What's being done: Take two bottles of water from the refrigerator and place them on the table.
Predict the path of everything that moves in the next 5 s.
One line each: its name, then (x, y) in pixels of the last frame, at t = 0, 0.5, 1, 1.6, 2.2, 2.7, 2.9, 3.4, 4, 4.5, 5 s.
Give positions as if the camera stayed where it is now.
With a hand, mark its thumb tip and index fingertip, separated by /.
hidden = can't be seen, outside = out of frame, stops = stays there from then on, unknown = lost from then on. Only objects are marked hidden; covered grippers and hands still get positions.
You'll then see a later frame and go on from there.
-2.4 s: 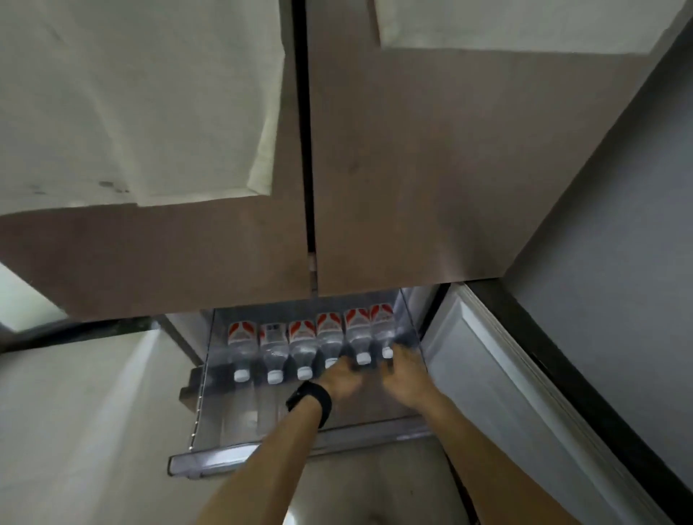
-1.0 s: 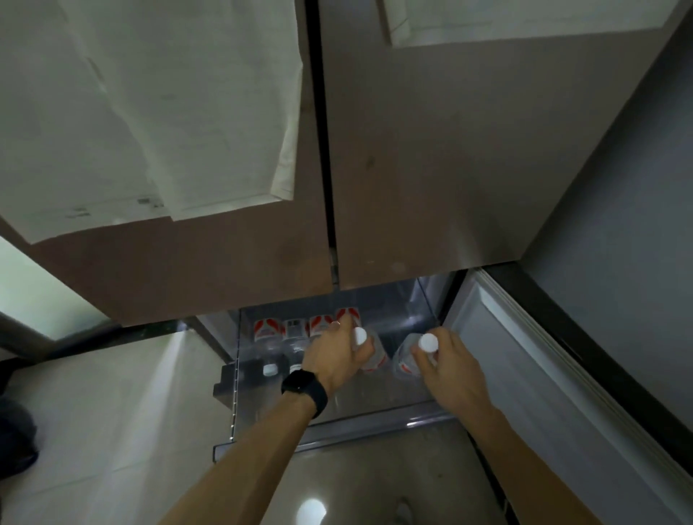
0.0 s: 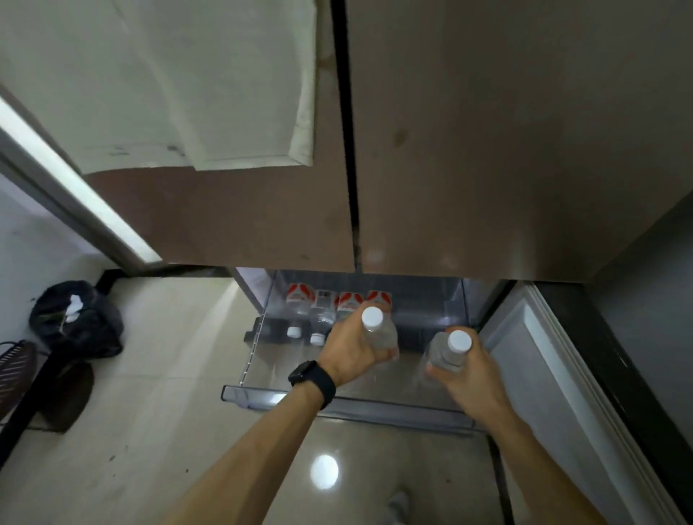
clear water bottle with red label: (379, 331) outside hidden hidden hidden hidden hidden hidden hidden hidden hidden
clear water bottle with red label: (447, 351) (57, 510) hidden hidden hidden hidden hidden hidden hidden hidden hidden
left hand: (396, 352)/(386, 316) (37, 510)/outside outside unknown
right hand: (427, 371)/(443, 337) (115, 494)/(111, 424) outside unknown

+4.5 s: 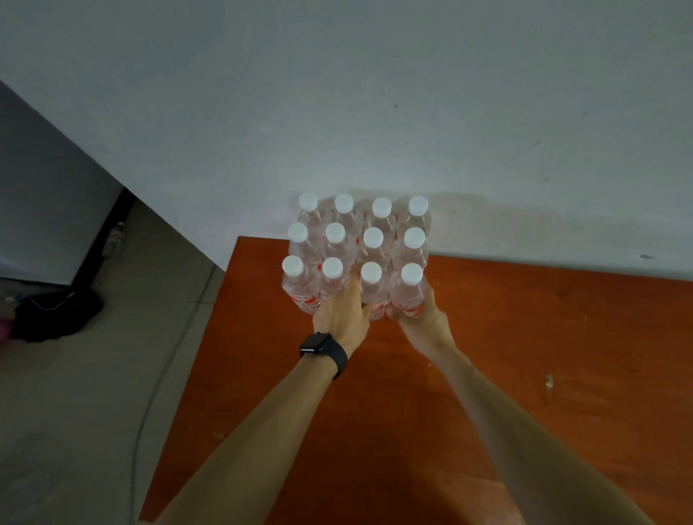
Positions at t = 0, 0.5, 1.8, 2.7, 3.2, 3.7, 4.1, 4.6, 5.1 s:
left hand: (373, 298)/(358, 258) (375, 299)/(362, 259) outside unknown
right hand: (387, 307)/(414, 272) (390, 312)/(413, 273) outside unknown

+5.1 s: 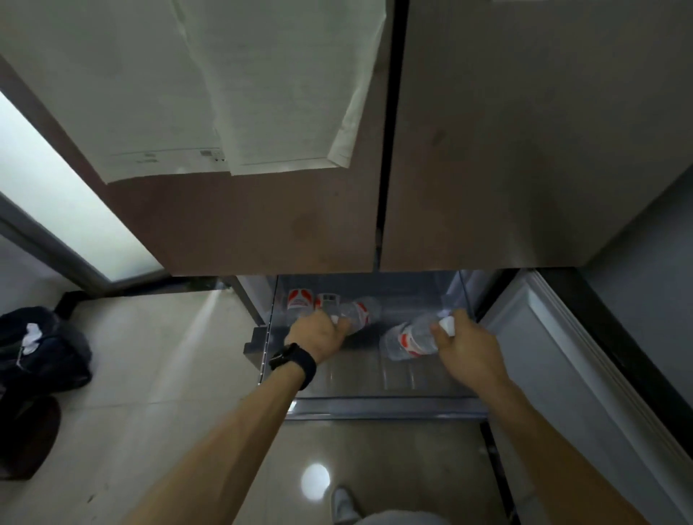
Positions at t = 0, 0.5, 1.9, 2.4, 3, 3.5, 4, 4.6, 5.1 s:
clear water bottle with red label: (356, 315) (369, 346) outside hidden hidden hidden hidden hidden hidden
clear water bottle with red label: (416, 338) (417, 351) outside hidden hidden hidden hidden hidden hidden
left hand: (343, 317)/(329, 330) (383, 349)/(370, 318) outside unknown
right hand: (436, 324)/(447, 324) (407, 348)/(417, 334) outside unknown

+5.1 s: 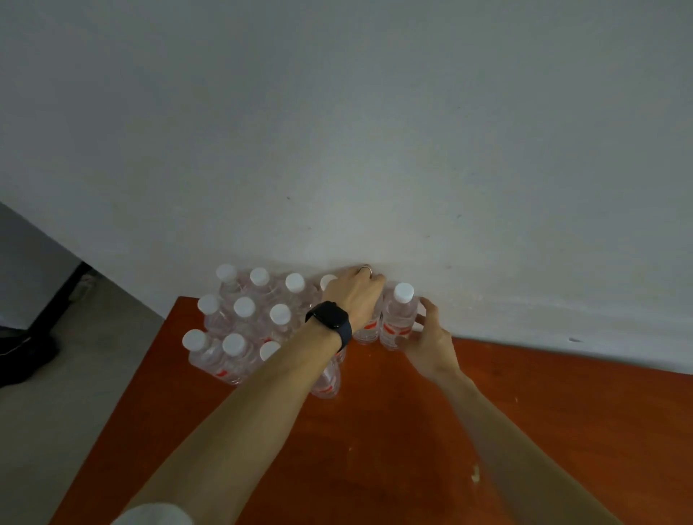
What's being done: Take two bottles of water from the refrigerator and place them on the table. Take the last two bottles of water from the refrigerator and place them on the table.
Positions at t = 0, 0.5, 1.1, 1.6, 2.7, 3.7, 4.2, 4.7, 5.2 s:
clear water bottle with red label: (368, 322) (363, 307) stops
left hand: (368, 292)/(374, 280) (436, 374)/(436, 348) unknown
right hand: (396, 341)/(419, 298) (480, 434)/(475, 413) unknown

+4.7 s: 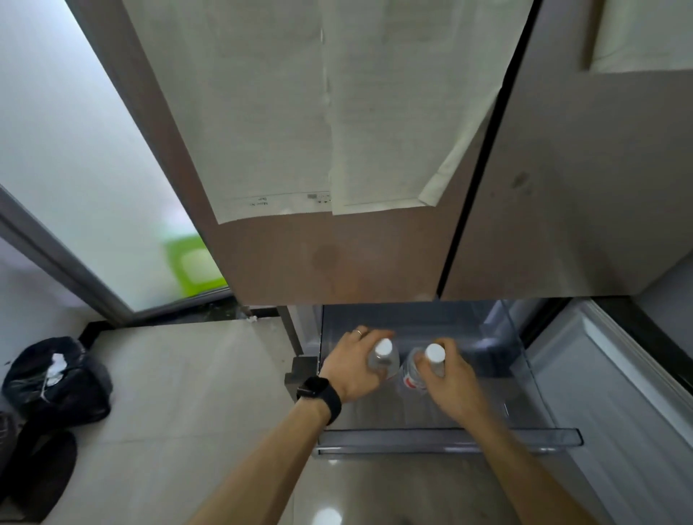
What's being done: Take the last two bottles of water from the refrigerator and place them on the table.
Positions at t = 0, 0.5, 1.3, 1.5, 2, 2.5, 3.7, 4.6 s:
clear water bottle with red label: (383, 358) (383, 362) (108, 519) outside hidden hidden hidden hidden
clear water bottle with red label: (422, 366) (417, 362) (200, 471) outside hidden hidden hidden hidden
left hand: (385, 368)/(389, 331) (396, 380)/(385, 344) outside/(71, 519) outside unknown
right hand: (416, 356)/(428, 350) (404, 381)/(414, 353) outside/(159, 473) outside unknown

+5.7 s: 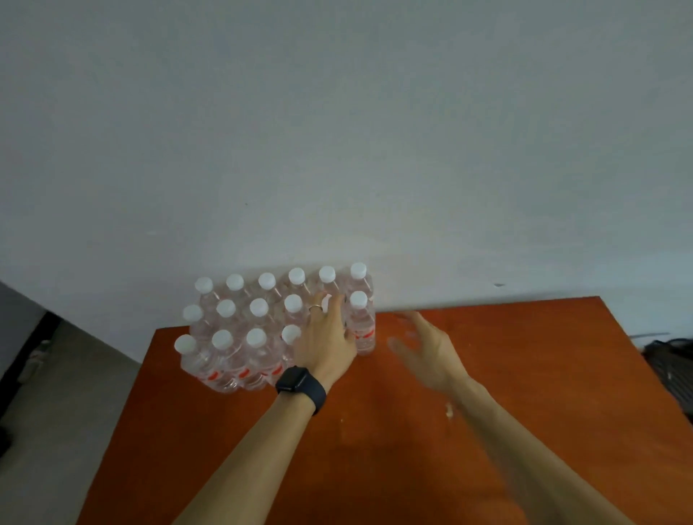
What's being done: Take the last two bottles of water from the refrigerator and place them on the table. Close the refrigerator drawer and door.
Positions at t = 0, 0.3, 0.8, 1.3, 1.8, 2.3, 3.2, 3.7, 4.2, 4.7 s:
left hand: (347, 327)/(343, 291) (449, 404)/(463, 380) unknown
right hand: (390, 339)/(394, 311) (538, 480)/(529, 448) unknown

